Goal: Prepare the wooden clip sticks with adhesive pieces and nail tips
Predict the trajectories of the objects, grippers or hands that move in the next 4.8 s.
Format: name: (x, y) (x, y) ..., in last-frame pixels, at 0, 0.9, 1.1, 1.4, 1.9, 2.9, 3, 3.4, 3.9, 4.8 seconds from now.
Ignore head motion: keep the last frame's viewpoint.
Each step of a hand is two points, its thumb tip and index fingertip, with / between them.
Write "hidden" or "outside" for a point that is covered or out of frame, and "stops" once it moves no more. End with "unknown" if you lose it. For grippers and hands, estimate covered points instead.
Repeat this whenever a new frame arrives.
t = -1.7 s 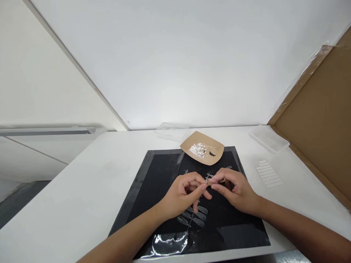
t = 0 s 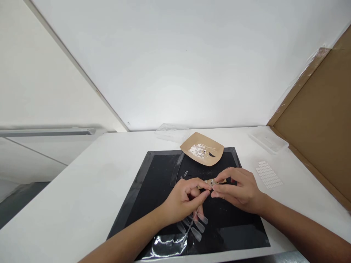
clear plastic strip of nail tips: (194, 218) (196, 218) (197, 217) (197, 216) (197, 216) (196, 226) (196, 225) (195, 220) (195, 217) (191, 221)
left hand: (210, 193)/(211, 192) (205, 196)/(210, 193) (204, 196)/(210, 192) (203, 196)/(210, 194) (203, 192)/(207, 188) (208, 196)/(210, 190) (208, 197)/(212, 190) (206, 196)/(213, 191) (208, 196)/(213, 190) (206, 195)/(206, 201)
right hand: (215, 193)/(215, 190) (214, 190)/(215, 188) (214, 191)/(216, 192) (214, 190)/(217, 197) (212, 203)/(216, 206) (217, 192)/(228, 198) (216, 193)/(224, 201) (215, 196)/(224, 206) (214, 198)/(227, 208) (209, 202)/(215, 204)

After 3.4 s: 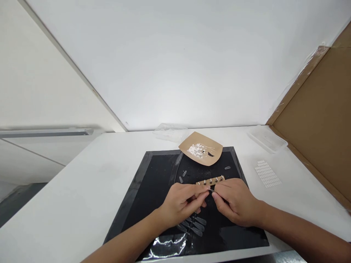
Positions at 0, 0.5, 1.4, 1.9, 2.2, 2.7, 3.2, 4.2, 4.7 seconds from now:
clear plastic strip of nail tips: (194, 221) (194, 217) (190, 221) (188, 212) (187, 207) (186, 198) (173, 174) (161, 151) (167, 152)
clear nail tip: hidden hidden hidden hidden (210, 233) (210, 233) (208, 240) hidden hidden
left hand: (205, 196)/(212, 191) (207, 196)/(212, 190) (205, 195)/(205, 201) (207, 196)/(204, 205) (207, 194)/(204, 204) (189, 170)/(190, 168) (166, 148)/(164, 146) (146, 141)/(144, 142) (151, 140)/(148, 142)
right hand: (214, 196)/(223, 206) (213, 198)/(226, 208) (207, 202)/(214, 204) (206, 199)/(214, 204) (209, 195)/(216, 206) (215, 195)/(211, 199) (207, 251)/(206, 228) (217, 203)/(217, 207) (236, 155)/(235, 165)

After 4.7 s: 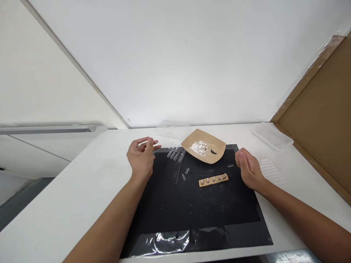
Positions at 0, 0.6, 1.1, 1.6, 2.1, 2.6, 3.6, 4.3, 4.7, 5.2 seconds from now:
left hand: (154, 137)/(150, 139) (150, 140)/(149, 142) (156, 145)/(150, 146) (176, 156)/(173, 153) (174, 158)/(176, 155) (172, 157)/(173, 159) (173, 154)/(173, 155) (175, 154)/(174, 157) (175, 154)/(172, 155) (175, 155)/(175, 158)
right hand: (240, 153)/(239, 163) (239, 151)/(237, 159) (233, 152)/(229, 157) (233, 157)/(228, 159) stops

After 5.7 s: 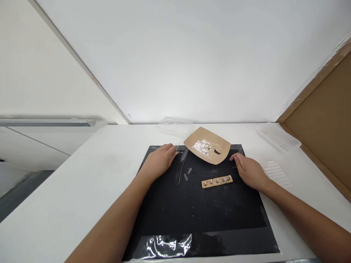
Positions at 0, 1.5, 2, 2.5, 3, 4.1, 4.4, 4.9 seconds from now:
clear plastic strip of nail tips: (177, 150) (166, 149) stops
brown paper tray with white scraps: (207, 146) (207, 146) (207, 146) (207, 146) (207, 151) (206, 157) stops
clear nail tip: hidden hidden (209, 186) (225, 163) (227, 163) (236, 153) (238, 152) hidden
left hand: (178, 153)/(175, 156) (211, 188)/(205, 192) (207, 186)/(208, 191) (191, 157)/(198, 150) (198, 164)/(201, 163) (173, 154)/(173, 147) (174, 164)/(173, 162) (178, 168)/(173, 173)
right hand: (236, 158)/(232, 160) (214, 193)/(211, 179) (215, 189)/(210, 188) (230, 164)/(225, 165) (227, 163)/(228, 166) (239, 152)/(239, 154) (241, 151)/(241, 154) (239, 167)/(241, 170)

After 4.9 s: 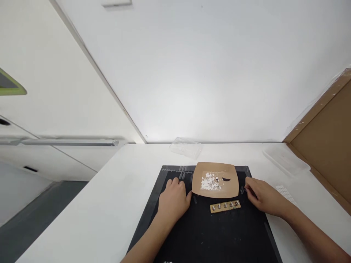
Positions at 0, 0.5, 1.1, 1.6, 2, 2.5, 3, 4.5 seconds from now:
dark slim nail file: (194, 187) (190, 185) (208, 169) (216, 177) (216, 181) (215, 178) (214, 176) (212, 175)
clear nail tip: hidden hidden hidden hidden (249, 180) (218, 173) (217, 170) (216, 167)
left hand: (189, 189)/(184, 194) (183, 184)/(181, 189) (198, 169)/(196, 166) (204, 177)/(205, 171) (206, 178)/(205, 178) (207, 179)/(211, 177) (209, 180)/(212, 179) (209, 181)/(211, 185)
right hand: (248, 190)/(250, 193) (250, 189)/(251, 192) (256, 202)/(252, 203) (252, 197)/(253, 203) (252, 179)/(254, 183) (221, 172)/(221, 177) (221, 168)/(221, 175) (217, 170)/(220, 177)

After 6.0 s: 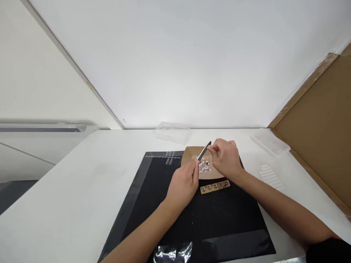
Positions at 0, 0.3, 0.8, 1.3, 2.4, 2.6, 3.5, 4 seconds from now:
clear nail tip: (208, 148) (205, 151) (201, 161) (202, 158) (203, 155) (205, 149) stops
left hand: (198, 164)/(200, 172) (198, 165)/(198, 173) (198, 165)/(198, 172) (198, 164)/(198, 173) (197, 165)/(198, 171) (197, 164)/(200, 165) (196, 163)/(195, 154) (194, 160)/(197, 156)

